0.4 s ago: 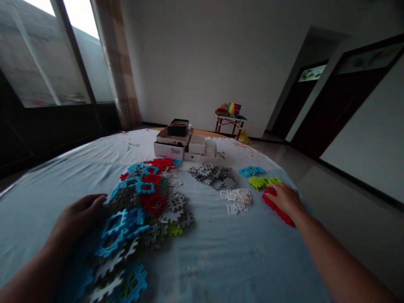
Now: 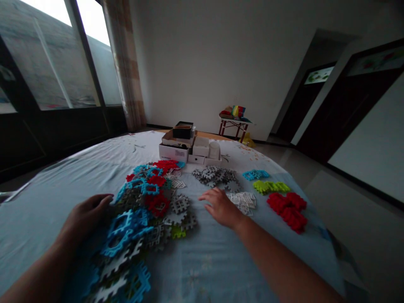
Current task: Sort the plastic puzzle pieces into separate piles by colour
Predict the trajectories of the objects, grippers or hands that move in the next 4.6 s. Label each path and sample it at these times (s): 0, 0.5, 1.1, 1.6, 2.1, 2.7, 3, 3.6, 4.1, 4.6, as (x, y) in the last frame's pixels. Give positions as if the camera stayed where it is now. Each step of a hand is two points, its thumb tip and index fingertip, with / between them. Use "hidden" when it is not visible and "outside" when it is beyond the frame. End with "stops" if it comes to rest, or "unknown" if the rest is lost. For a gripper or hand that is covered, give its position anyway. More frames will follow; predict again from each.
grey puzzle piece: (181, 203) (181, 200) (218, 170) hidden hidden hidden hidden hidden hidden hidden
white lattice window piece: hidden hidden (181, 202) (181, 202) (183, 202) (221, 188) hidden hidden hidden hidden
grey ring puzzle piece: hidden hidden hidden hidden hidden (187, 202) (187, 202) (195, 191) (218, 163) hidden
right hand: (205, 206)/(198, 201) (191, 205)/(186, 202) (217, 171)/(215, 167) (180, 205)/(177, 200) (183, 208)/(184, 200) (221, 187)/(221, 186) (218, 194)/(215, 189) (196, 194)/(196, 194) (223, 163)/(222, 159) (181, 183)/(181, 180)

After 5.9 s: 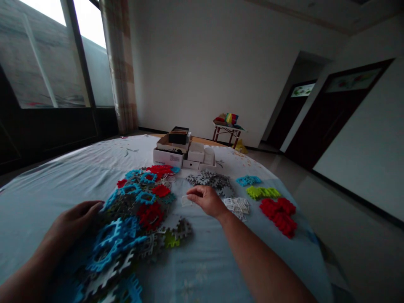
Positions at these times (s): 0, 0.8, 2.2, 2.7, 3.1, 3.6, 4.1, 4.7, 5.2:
white arched window piece: (187, 200) (233, 196) hidden hidden hidden hidden hidden hidden hidden
grey gear puzzle piece: (170, 223) (170, 223) (200, 180) hidden hidden hidden hidden hidden hidden
dark grey square puzzle piece: (183, 229) (183, 229) (183, 229) (183, 229) (184, 228) (211, 176) hidden hidden hidden
lime green square puzzle piece: (172, 240) (172, 240) (172, 240) (172, 240) (172, 240) (172, 240) (172, 240) (172, 240) (183, 231)
bunch of mixed puzzle pieces: (114, 261) (114, 261) (114, 261) (114, 261) (114, 261) (114, 261) (114, 261) (105, 269) (130, 232)
right hand: (188, 198)/(186, 196) (227, 195)/(223, 194) (201, 186)/(202, 175) (195, 193)/(194, 185) (189, 241)/(177, 220) (209, 183)/(210, 172) (176, 228)/(172, 210) outside (122, 275)/(118, 258)

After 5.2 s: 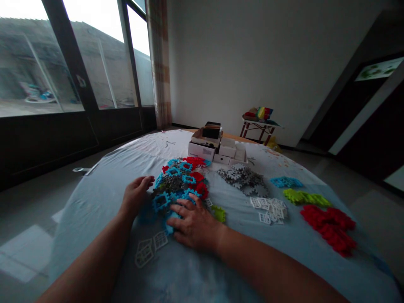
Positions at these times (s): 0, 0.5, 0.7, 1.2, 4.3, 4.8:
bunch of mixed puzzle pieces: (180, 205) (188, 203) stops
dark grey puzzle piece: hidden hidden hidden hidden (216, 196) (245, 164)
right hand: (173, 236)/(169, 223) (146, 266)/(145, 248) (146, 267)/(150, 255) (202, 224)/(195, 212) (221, 202)/(217, 197) (251, 164)/(247, 164)

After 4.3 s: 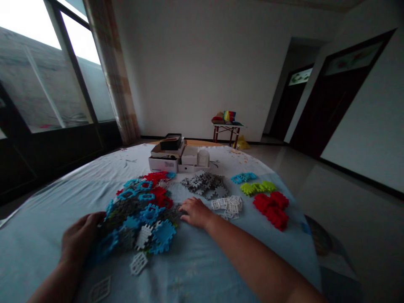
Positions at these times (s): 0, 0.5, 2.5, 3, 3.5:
dark grey puzzle piece: (176, 212) (203, 173) hidden hidden hidden
blue gear puzzle piece: (164, 231) (164, 231) (213, 188) (237, 177) hidden
right hand: (181, 218)/(177, 213) (208, 172)/(205, 171) (211, 195)/(213, 182) (236, 175)/(240, 169) (214, 182)/(213, 178)

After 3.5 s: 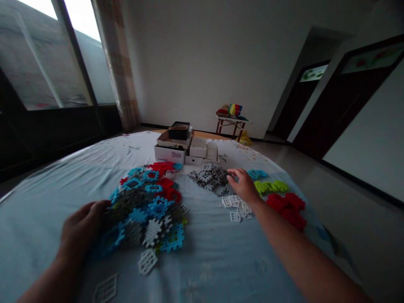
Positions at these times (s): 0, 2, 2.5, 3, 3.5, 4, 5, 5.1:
bunch of mixed puzzle pieces: (148, 223) (148, 223) (148, 223) (148, 223) (148, 223) (148, 218) (142, 207) (142, 207)
blue square frame puzzle piece: (173, 238) (259, 168) (258, 172) hidden hidden hidden hidden hidden
white pointed window piece: (148, 261) (148, 261) (148, 261) (148, 261) hidden hidden (178, 223) (177, 225)
white arched lattice piece: (105, 289) (105, 289) (105, 289) (105, 289) (100, 300) (132, 269) (175, 227) (174, 228)
light grey gear puzzle piece: (153, 231) (153, 231) (153, 231) (153, 231) (153, 231) (163, 222) (179, 207) (178, 208)
lime green frame puzzle piece: hidden hidden hidden (171, 238) (171, 238) (178, 226) (171, 225) (169, 226)
right hand: (227, 178)/(225, 174) (259, 172)/(263, 165) (261, 172)/(265, 168) (231, 170)/(230, 166) outside/(96, 296) (149, 264)/(141, 266) (177, 236)/(172, 222) (176, 236)/(171, 224)

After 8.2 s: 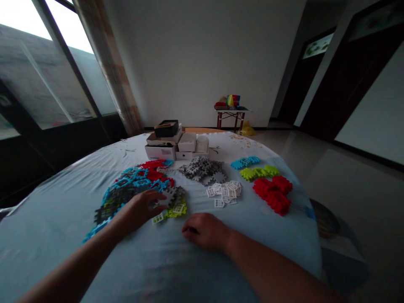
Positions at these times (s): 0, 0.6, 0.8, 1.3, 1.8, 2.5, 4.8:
light grey gear puzzle piece: (165, 199) (165, 199) (165, 199) (188, 178) hidden hidden hidden
left hand: (166, 206)/(166, 201) (150, 221)/(156, 218) (145, 211)/(148, 208) (193, 182)/(193, 175) (161, 209)/(176, 189) (181, 170)/(176, 169) unknown

